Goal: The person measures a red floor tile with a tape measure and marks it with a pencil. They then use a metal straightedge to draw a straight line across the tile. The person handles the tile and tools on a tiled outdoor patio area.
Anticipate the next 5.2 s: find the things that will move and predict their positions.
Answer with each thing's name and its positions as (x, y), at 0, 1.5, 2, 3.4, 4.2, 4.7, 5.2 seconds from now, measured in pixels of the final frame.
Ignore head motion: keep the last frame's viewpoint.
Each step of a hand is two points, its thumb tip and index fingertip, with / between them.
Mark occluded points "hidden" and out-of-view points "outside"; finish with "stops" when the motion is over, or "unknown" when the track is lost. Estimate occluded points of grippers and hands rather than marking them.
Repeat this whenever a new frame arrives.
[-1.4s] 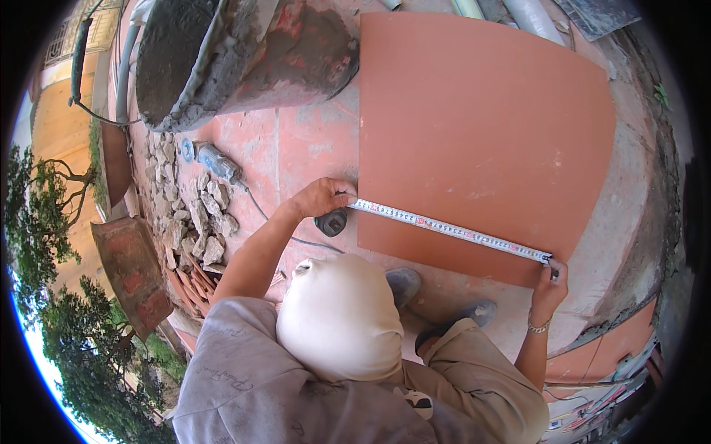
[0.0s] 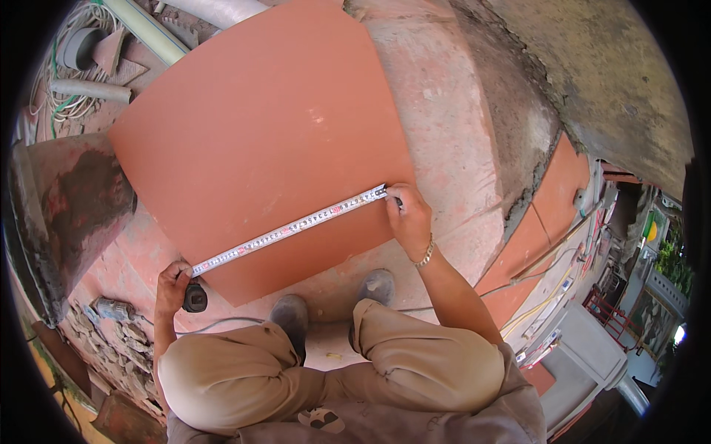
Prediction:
tape measure: (196, 296) (196, 297) (195, 298) (173, 305) hidden hidden hidden
marking pencil: (397, 201) (387, 194) (385, 192) (417, 220) (397, 274) (389, 312) hidden
left hand: (189, 270)/(191, 272) (187, 270)/(190, 274) (187, 269)/(190, 273) (170, 284)/(162, 282) (233, 198)/(227, 145) (238, 177)/(231, 108) (282, 161)/(303, 102)
right hand: (391, 195)/(392, 190) (386, 194)/(388, 188) (385, 195)/(388, 189) (404, 224)/(404, 212) (393, 279)/(396, 273) (381, 318)/(383, 311) (328, 348)/(327, 344)

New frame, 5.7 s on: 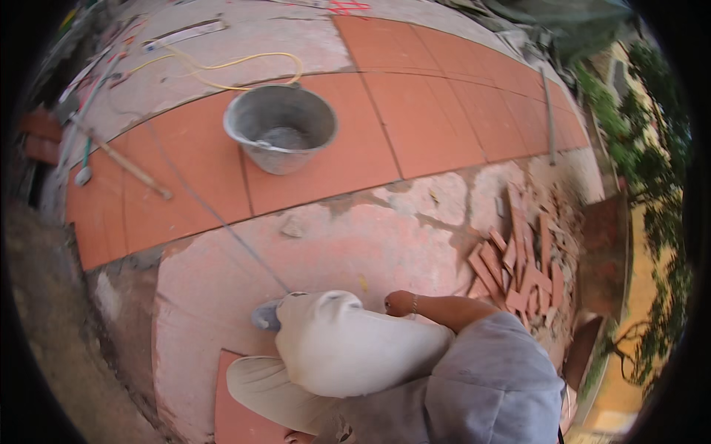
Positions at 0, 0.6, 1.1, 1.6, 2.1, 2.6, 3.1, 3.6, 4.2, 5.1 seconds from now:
long wooden-handled shovel: (119, 158) (119, 158) (119, 158) (119, 158) (112, 153) (57, 94) hidden hidden hidden hidden
left hand: (285, 413)/(261, 432) (315, 408)/(292, 433) (313, 408)/(295, 437) (314, 408)/(292, 435) (315, 413)/(289, 430) (231, 379)/(219, 368) unknown
right hand: (387, 310)/(389, 308) (285, 284)/(293, 275) (324, 226)/(328, 218) (223, 215)/(224, 203) (154, 196)/(165, 190) (59, 79)/(75, 82) unknown

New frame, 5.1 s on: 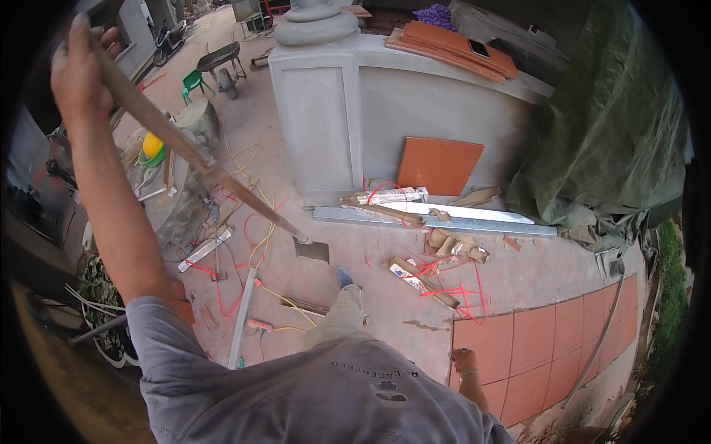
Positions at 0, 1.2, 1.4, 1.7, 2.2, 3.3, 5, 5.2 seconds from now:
metal straightedge: (242, 319) (242, 319) (242, 319) (242, 319) (242, 319) (230, 322) outside outside
long wooden-handled shovel: (206, 169) (366, 112) (366, 112) (366, 112) (366, 112) hidden hidden hidden
left hand: (86, 19)/(93, 27) (304, 299)/(302, 303) (318, 348)/(320, 358) (319, 335)/(320, 345) (302, 376)/(307, 376) (338, 366)/(346, 363) outside outside
right hand: (452, 350)/(452, 355) (437, 197)/(439, 199) (403, 183)/(406, 184) (356, 188)/(360, 189) (282, 267)/(282, 263) (235, 295)/(226, 294) outside outside

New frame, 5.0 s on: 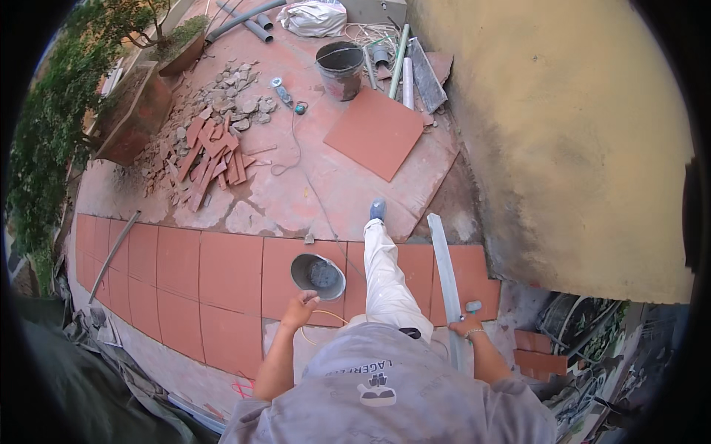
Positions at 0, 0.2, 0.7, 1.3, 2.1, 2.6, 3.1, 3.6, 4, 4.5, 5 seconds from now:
marking pencil: hidden hidden (449, 205) (401, 173) (357, 147) (339, 162) (332, 150) (352, 158) (369, 165) (389, 173) (393, 184)
metal straightedge: (449, 289) (443, 238) (435, 176) (425, 53) (373, 141) (381, 145) (381, 144) (383, 148) (386, 143) stops
left hand: (319, 301)/(316, 295) (328, 226)/(324, 226) (335, 170)/(335, 168) (261, 121)/(275, 130) (357, 137)/(357, 138) (394, 143)/(395, 144) (400, 142)/(401, 143) (354, 114)/(356, 110) (340, 113)/(339, 121) (347, 102)/(350, 108) (346, 103)/(350, 111)
right hand: (451, 327)/(462, 323) (446, 269)/(455, 269) (441, 207)/(450, 212) (417, 79)/(439, 85) (355, 141)/(358, 151) (339, 153)/(344, 163) (329, 145)/(339, 155) (329, 153)/(339, 164) (344, 156)/(350, 166) (389, 171)/(396, 176) (393, 179)/(392, 186)

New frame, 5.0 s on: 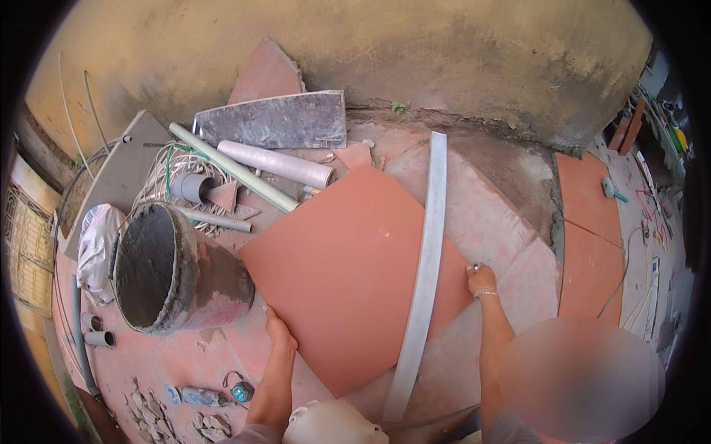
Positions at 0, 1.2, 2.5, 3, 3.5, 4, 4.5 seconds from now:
large red floor tile with a clipped corner: (353, 275) (393, 289) stops
marking pencil: (474, 268) (496, 320) hidden hidden hidden hidden hidden
metal straightedge: (428, 277) (428, 277) (476, 306) (477, 304) (481, 296) stops
left hand: (267, 305)/(283, 301) (343, 308)/(325, 310) (452, 297)/(454, 256) (452, 299)/(453, 257) (452, 301)/(455, 259) (458, 306)/(459, 262) (455, 304)/(460, 263)
right hand: (468, 264)/(473, 270) (490, 316)/(497, 315) (411, 389)/(440, 372) stops

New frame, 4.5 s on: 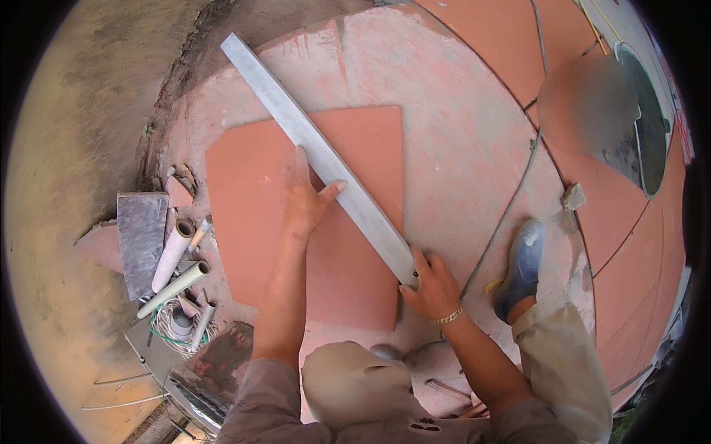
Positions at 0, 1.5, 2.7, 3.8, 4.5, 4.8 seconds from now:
marking pencil: hidden hidden hidden hidden (411, 186) (358, 155)
right hand: (407, 289)/(415, 248) (403, 289)/(412, 250) (404, 288)/(413, 250) (404, 290)/(414, 250) (413, 173)/(409, 174) (353, 157)/(354, 146)

